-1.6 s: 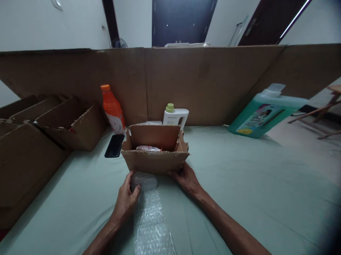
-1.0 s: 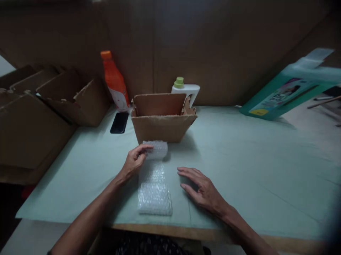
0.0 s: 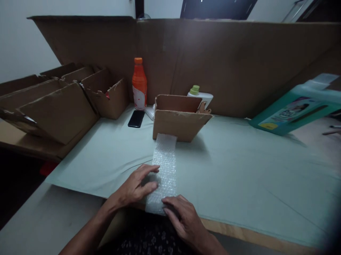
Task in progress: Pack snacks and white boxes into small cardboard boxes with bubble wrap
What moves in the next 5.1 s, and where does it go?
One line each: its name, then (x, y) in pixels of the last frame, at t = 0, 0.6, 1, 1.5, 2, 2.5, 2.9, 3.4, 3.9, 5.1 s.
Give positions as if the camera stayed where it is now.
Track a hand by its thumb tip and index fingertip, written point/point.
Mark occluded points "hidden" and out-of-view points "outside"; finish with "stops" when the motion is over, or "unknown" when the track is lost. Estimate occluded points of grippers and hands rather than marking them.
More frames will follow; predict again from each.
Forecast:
small cardboard box with red and clear snack packets: (178, 118) (178, 118) (178, 118) (178, 118) (178, 118) (178, 118) (178, 118) (178, 118) (178, 118) (182, 133)
bubble wrap strip: (163, 174) (165, 173) (164, 171) (164, 173) (163, 174) (164, 178) (164, 180) (162, 176) (175, 182) (214, 123)
left hand: (157, 185)/(160, 169) (150, 190)/(153, 176) (154, 202)/(159, 183) (153, 191)/(157, 178) (153, 186)/(157, 172) (152, 187)/(155, 172) (153, 188)/(158, 172) (151, 176)/(152, 160) (163, 177)/(163, 158) (167, 151)/(177, 145)
right hand: (168, 208)/(161, 203) (179, 207)/(174, 198) (173, 200)/(165, 195) (174, 202)/(168, 192) (176, 194)/(172, 183) (176, 192)/(173, 181) (171, 188)/(166, 180) (166, 179)/(166, 171) (183, 181)/(180, 176) (219, 122)/(215, 119)

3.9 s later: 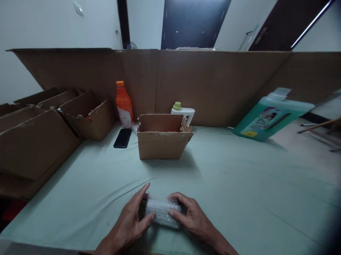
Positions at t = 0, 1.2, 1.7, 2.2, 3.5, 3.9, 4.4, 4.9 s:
small cardboard box with red and clear snack packets: (163, 137) (161, 155) (154, 154) (155, 163) (237, 169) (326, 158) (311, 150) (263, 139)
bubble wrap strip: (163, 212) (191, 144) (178, 150) (171, 153) (238, 171) hidden hidden hidden
left hand: (148, 209)/(148, 183) (146, 181)/(156, 173) (141, 186)/(153, 179) unknown
right hand: (171, 211)/(168, 203) (195, 144)/(191, 139) (171, 158)/(168, 160) (196, 186)/(192, 166) (236, 200)/(255, 174) (312, 175)/outside (301, 166)/outside (222, 177)/(220, 164)

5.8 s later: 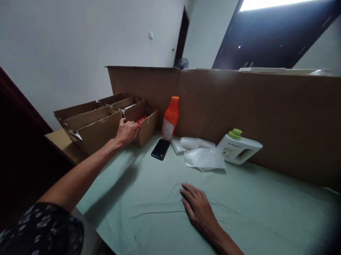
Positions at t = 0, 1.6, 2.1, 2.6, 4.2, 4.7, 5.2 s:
small cardboard box with red snack bags: (141, 123) (167, 184) (181, 179) (179, 181) (213, 172) stops
bubble wrap strip: (205, 159) (205, 159) (215, 162) (260, 208) (255, 243) (218, 248) outside
left hand: (138, 129)/(138, 133) (129, 186)/(131, 174) (158, 200)/(148, 182) (159, 201)/(149, 184) (186, 183)/(180, 167) (201, 243)/(182, 201) outside
right hand: (185, 198)/(178, 192) (198, 220)/(192, 192) (225, 168)/(226, 167) (307, 231)/(308, 227) (249, 220)/(241, 218) (240, 254)/(232, 253) unknown

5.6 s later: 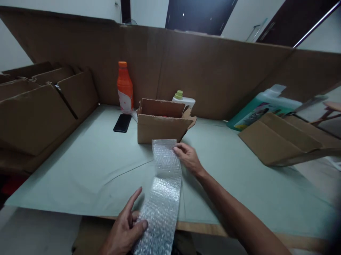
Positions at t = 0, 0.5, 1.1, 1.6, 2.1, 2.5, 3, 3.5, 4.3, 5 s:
small cardboard box with red snack bags: (164, 122) (164, 122) (164, 122) (164, 122) (164, 122) (164, 122) (164, 122) (164, 122) (164, 122) (161, 130)
bubble wrap strip: (163, 195) (164, 212) (159, 183) (160, 181) (158, 180) (157, 180) (158, 181) (157, 175) (178, 182) (173, 127)
left hand: (146, 219)/(142, 192) (157, 254)/(162, 230) (147, 204)/(142, 190) (146, 209)/(155, 201) (149, 195)/(151, 188) (149, 194)/(154, 184) (150, 195)/(154, 178) (149, 177)/(145, 164) (155, 144)/(158, 124) (146, 142)/(156, 140)
right hand: (176, 146)/(175, 147) (169, 186)/(161, 182) (170, 199)/(167, 181) (169, 216)/(168, 195) (167, 211)/(162, 200) (167, 197)/(163, 191) (167, 195)/(163, 187) (166, 187)/(161, 179) (184, 181)/(180, 181) (176, 125)/(178, 128)

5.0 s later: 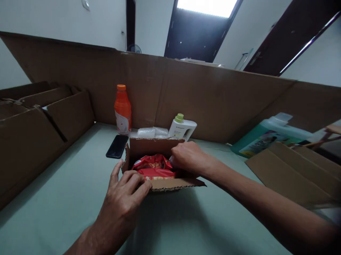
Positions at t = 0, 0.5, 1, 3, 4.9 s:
small cardboard box with red snack bags: (157, 166) (159, 166) (195, 177) outside hidden
bubble wrap strip: (173, 161) (175, 160) (209, 173) (247, 200) hidden
left hand: (137, 188)/(151, 184) (124, 195)/(122, 172) (165, 203)/(152, 175) unknown
right hand: (175, 158)/(178, 162) (211, 162)/(206, 159) (206, 203)/(207, 198) outside unknown

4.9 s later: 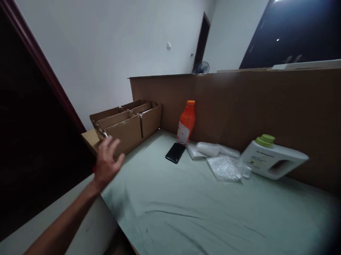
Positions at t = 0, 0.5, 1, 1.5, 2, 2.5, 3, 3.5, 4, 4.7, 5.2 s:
small cardboard box with white and purple packs: (121, 135) (124, 146) (158, 220) (221, 207) (218, 214) (206, 197) (221, 194) (233, 197) (233, 197) (233, 191) (233, 191)
wide bubble wrap sheet: (225, 169) (225, 169) (225, 169) (225, 169) (231, 168) outside outside outside outside outside outside
left hand: (123, 154)/(121, 141) (110, 148)/(110, 147) (130, 218)/(131, 192) (186, 204)/(185, 192) (183, 207)/(178, 206) (181, 208)/(174, 202) (194, 207)/(187, 191) outside outside/(200, 254) (185, 198)/(184, 178) (182, 236)/(191, 229)

